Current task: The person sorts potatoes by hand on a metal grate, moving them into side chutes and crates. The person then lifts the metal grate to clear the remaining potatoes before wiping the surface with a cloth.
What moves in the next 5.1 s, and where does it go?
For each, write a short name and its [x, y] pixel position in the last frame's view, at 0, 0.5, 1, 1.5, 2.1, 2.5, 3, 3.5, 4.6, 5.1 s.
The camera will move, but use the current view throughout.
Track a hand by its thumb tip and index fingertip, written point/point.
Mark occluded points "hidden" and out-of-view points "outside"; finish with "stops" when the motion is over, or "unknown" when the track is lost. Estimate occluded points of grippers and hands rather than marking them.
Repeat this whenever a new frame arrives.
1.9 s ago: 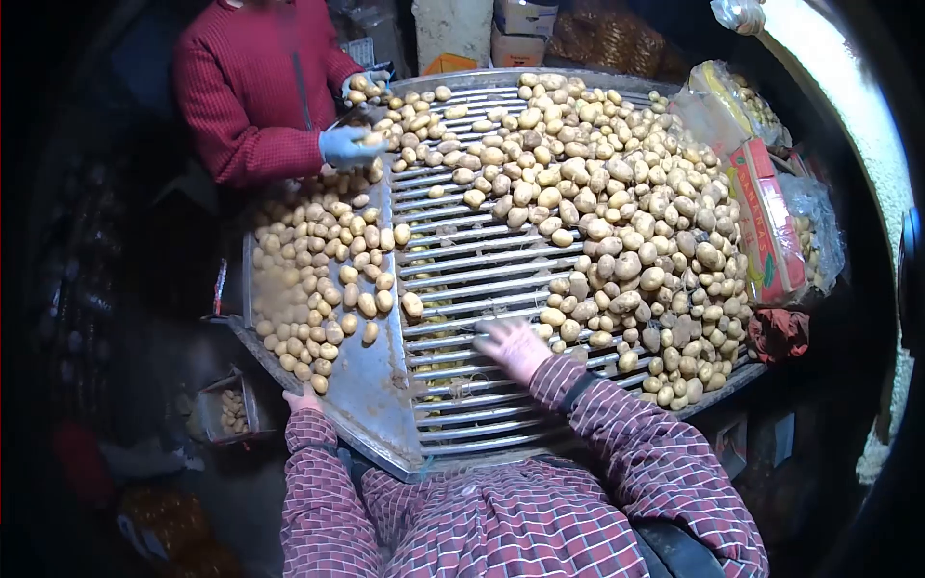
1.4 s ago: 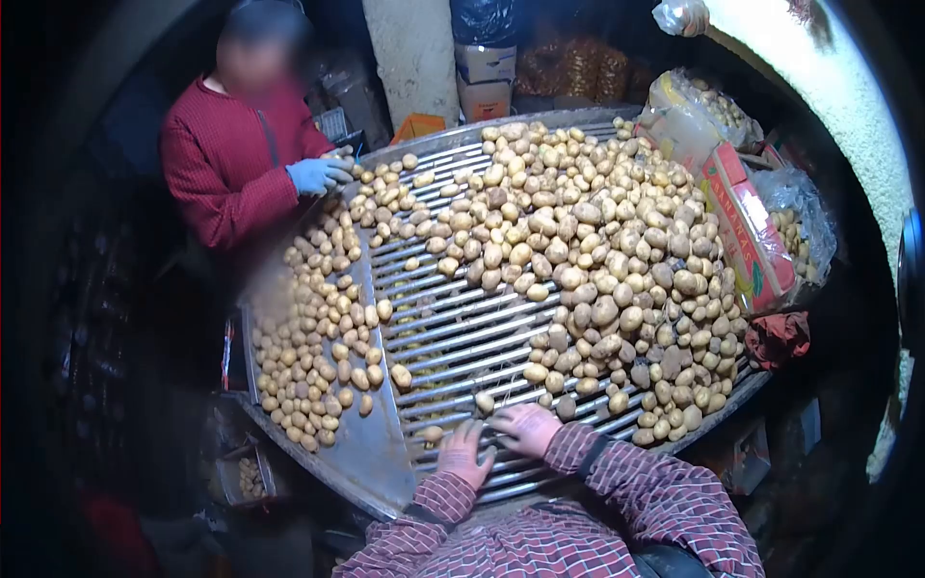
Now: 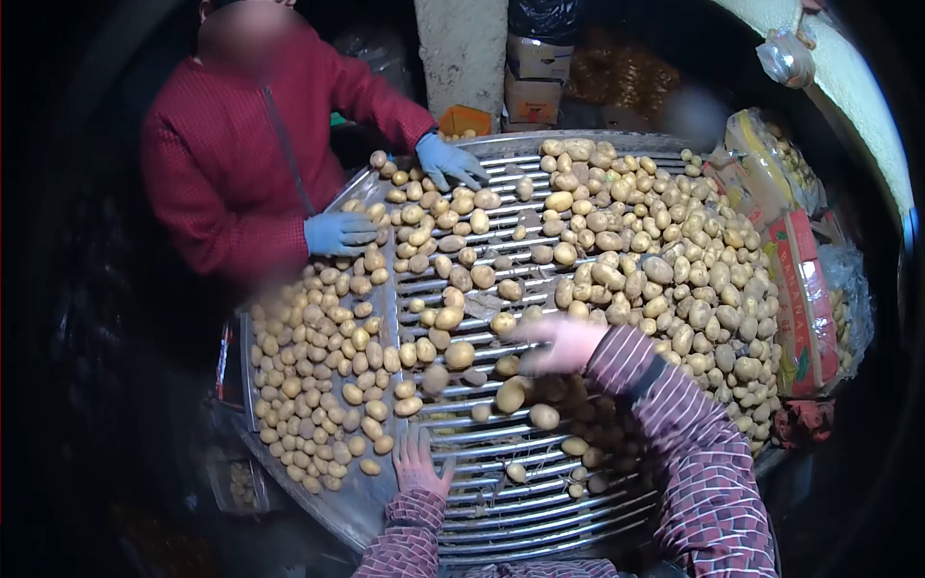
left hand: [452, 463]/[424, 431] [451, 460]/[421, 428] [449, 461]/[421, 428] [447, 460]/[418, 428] [436, 461]/[421, 430] [433, 457]/[421, 432] [470, 507]/[466, 481] [500, 487]/[493, 453] [442, 392]/[447, 357] [377, 467]/[377, 447]
right hand: [531, 353]/[516, 321] [559, 309]/[559, 290] [541, 401]/[539, 374] [493, 349]/[490, 315] [579, 301]/[593, 272] [575, 375]/[580, 352] [580, 510]/[587, 469] [535, 420]/[536, 394] [495, 391]/[493, 381] [496, 495]/[499, 470]

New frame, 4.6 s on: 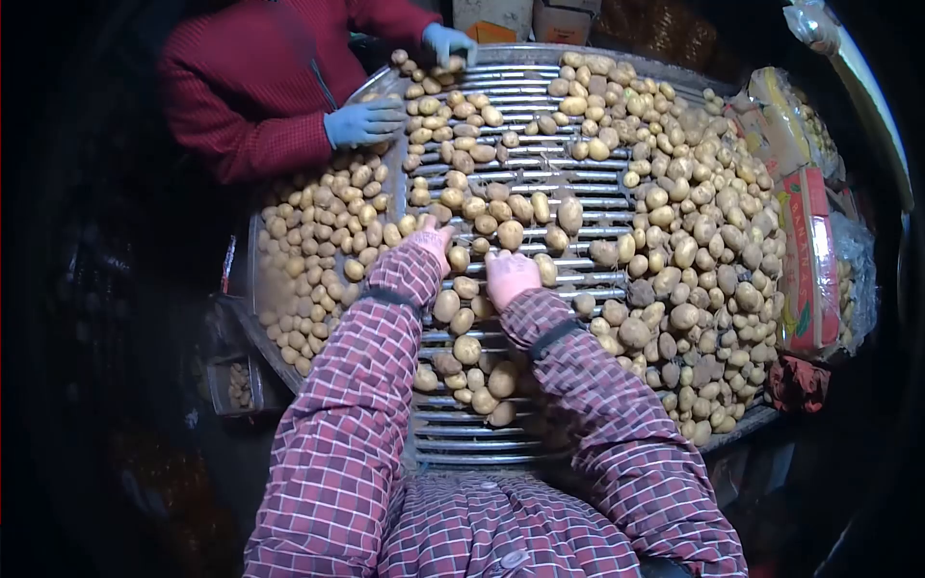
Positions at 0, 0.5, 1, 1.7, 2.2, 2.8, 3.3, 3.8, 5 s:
left hand: [441, 265]/[450, 231] [368, 338]/[371, 319] [337, 412]/[375, 387] [204, 405]/[213, 388] [346, 339]/[340, 317] [257, 366]/[254, 356] [444, 275]/[433, 251] [439, 272]/[426, 252] [404, 420]/[420, 401]
right hand: [495, 270]/[493, 261] [484, 372]/[489, 345] [379, 419]/[380, 379] [431, 436]/[427, 401] [490, 432]/[489, 413] [488, 418]/[484, 399] [517, 385]/[519, 365] [522, 263]/[533, 236] [422, 445]/[416, 406]

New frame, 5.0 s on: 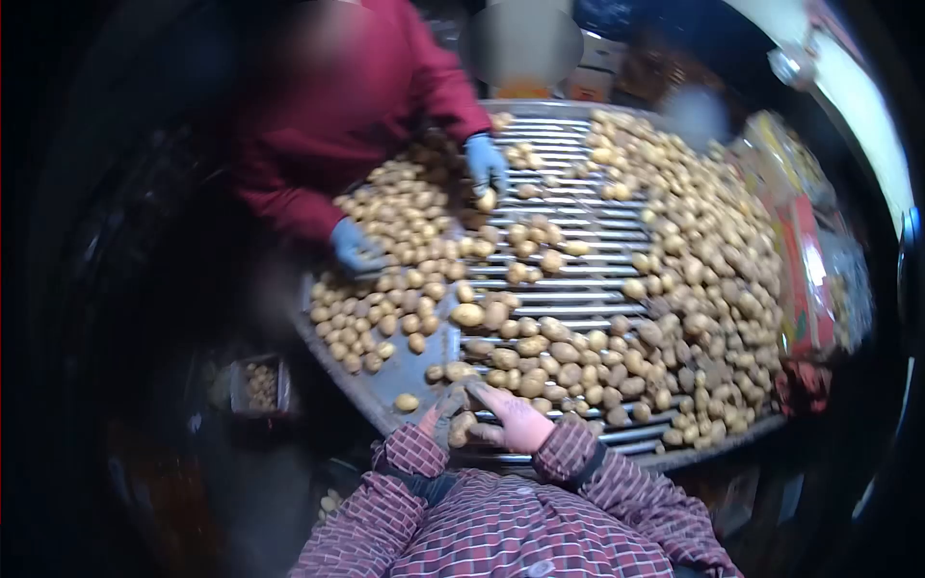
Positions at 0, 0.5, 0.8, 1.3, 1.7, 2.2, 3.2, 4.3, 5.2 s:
large tan potato: [460, 373] [460, 373] [460, 373] [460, 373] [460, 373] [467, 389] hidden hidden [327, 390]
left hand: [460, 401]/[473, 389] [246, 388]/[255, 375] [429, 365]/[424, 345] [502, 431]/[519, 407] [467, 410]/[465, 397] [465, 403]/[466, 374] [465, 394]/[470, 356] [480, 365]/[486, 359] [307, 368]/[321, 368]
right hand: [481, 416]/[479, 379] [575, 392]/[580, 372] [579, 370]/[598, 335] [566, 432]/[569, 418] [506, 320]/[508, 300] [520, 400]/[519, 375] [705, 520]/[712, 507] [549, 347]/[552, 322] [585, 407]/[578, 397]

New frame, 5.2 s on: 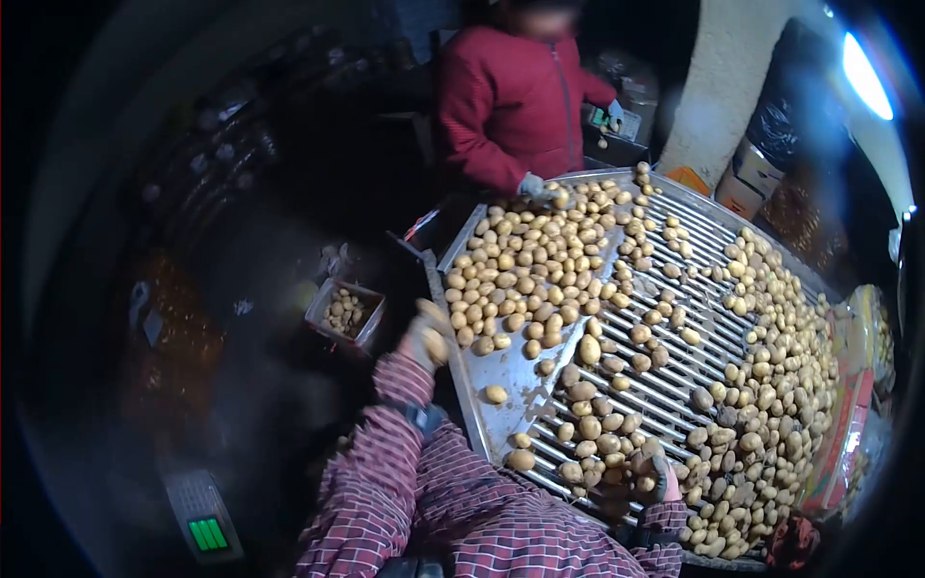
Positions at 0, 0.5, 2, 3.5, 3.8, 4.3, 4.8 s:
large oval yellow potato: [590, 350] [590, 350] [590, 350] [486, 359] [352, 416] hidden hidden
large tan potato: [434, 347] [341, 438] hidden hidden hidden hidden hidden
left hand: [433, 318]/[442, 325] [319, 419]/[341, 421] [553, 407]/[556, 394] [471, 357]/[477, 351] [329, 423]/[342, 414] [334, 452]/[346, 446] [582, 452]/[601, 432]
right hand: [645, 466]/[642, 456] [507, 415]/[500, 407] [628, 406]/[631, 401] [683, 351]/[667, 348] [562, 382]/[551, 384] [506, 434]/[499, 425] [606, 517]/[628, 498]

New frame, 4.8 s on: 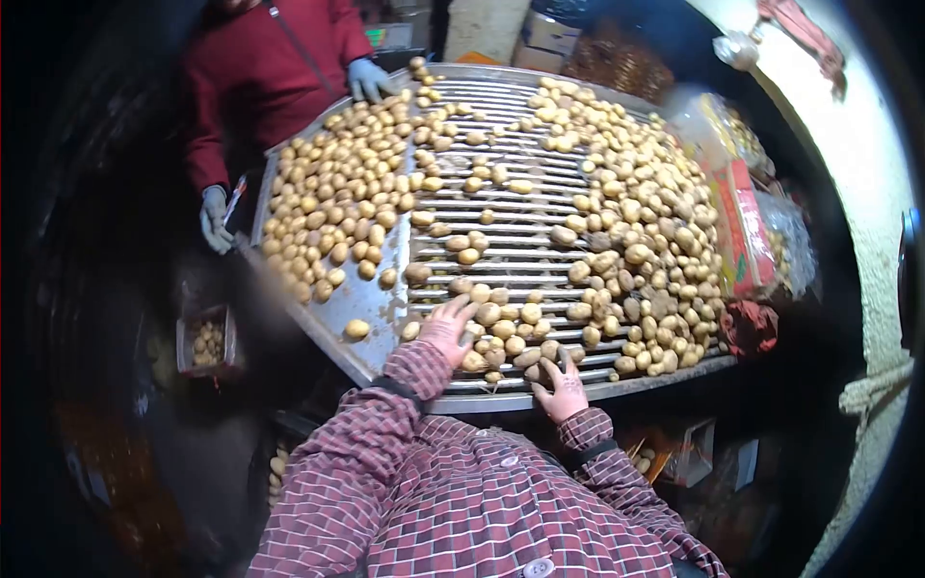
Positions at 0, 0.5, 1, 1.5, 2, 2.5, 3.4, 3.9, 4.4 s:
oval tan potato: [471, 361] [471, 361] [471, 361] [425, 373] [311, 419] hidden hidden hidden hidden
round yellow potato: hidden hidden [558, 321] [538, 345] hidden hidden hidden hidden hidden
handful of yellow potatoes: hidden hidden hidden hidden hidden hidden [488, 381] [444, 365] [377, 374]
left hand: [466, 337]/[472, 308] [459, 328]/[456, 310] [367, 332]/[387, 334] [432, 386]/[421, 360] [294, 392]/[309, 386] [269, 435]/[260, 431] [500, 393]/[503, 379] [449, 368]/[449, 356] [372, 376]/[381, 356]
right hand: [535, 386]/[544, 358] [536, 331]/[548, 315] [568, 301]/[552, 299] [528, 340]/[523, 321] [391, 387]/[381, 368] [547, 375]/[554, 336] [585, 343]/[609, 307] [489, 340]/[484, 304] [414, 380]/[405, 333]

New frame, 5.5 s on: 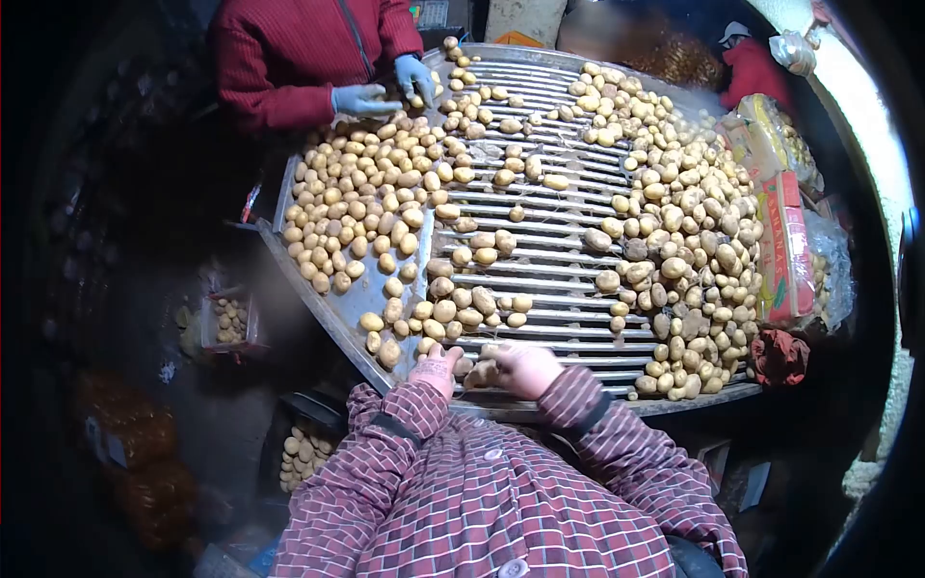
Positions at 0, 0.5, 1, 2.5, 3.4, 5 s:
handful of brown potatoes: hidden hidden hidden hidden [430, 294] [239, 426]
left hand: [450, 381]/[458, 353] [353, 357]/[356, 341] [296, 321]/[312, 310] [396, 296]/[395, 262] [422, 297]/[425, 281] [210, 446]/[217, 410]
right hand: [498, 367]/[497, 357] [463, 311]/[469, 291] [462, 281]/[450, 276] [435, 347]/[426, 317] [458, 221]/[459, 216] [488, 263]/[471, 273]

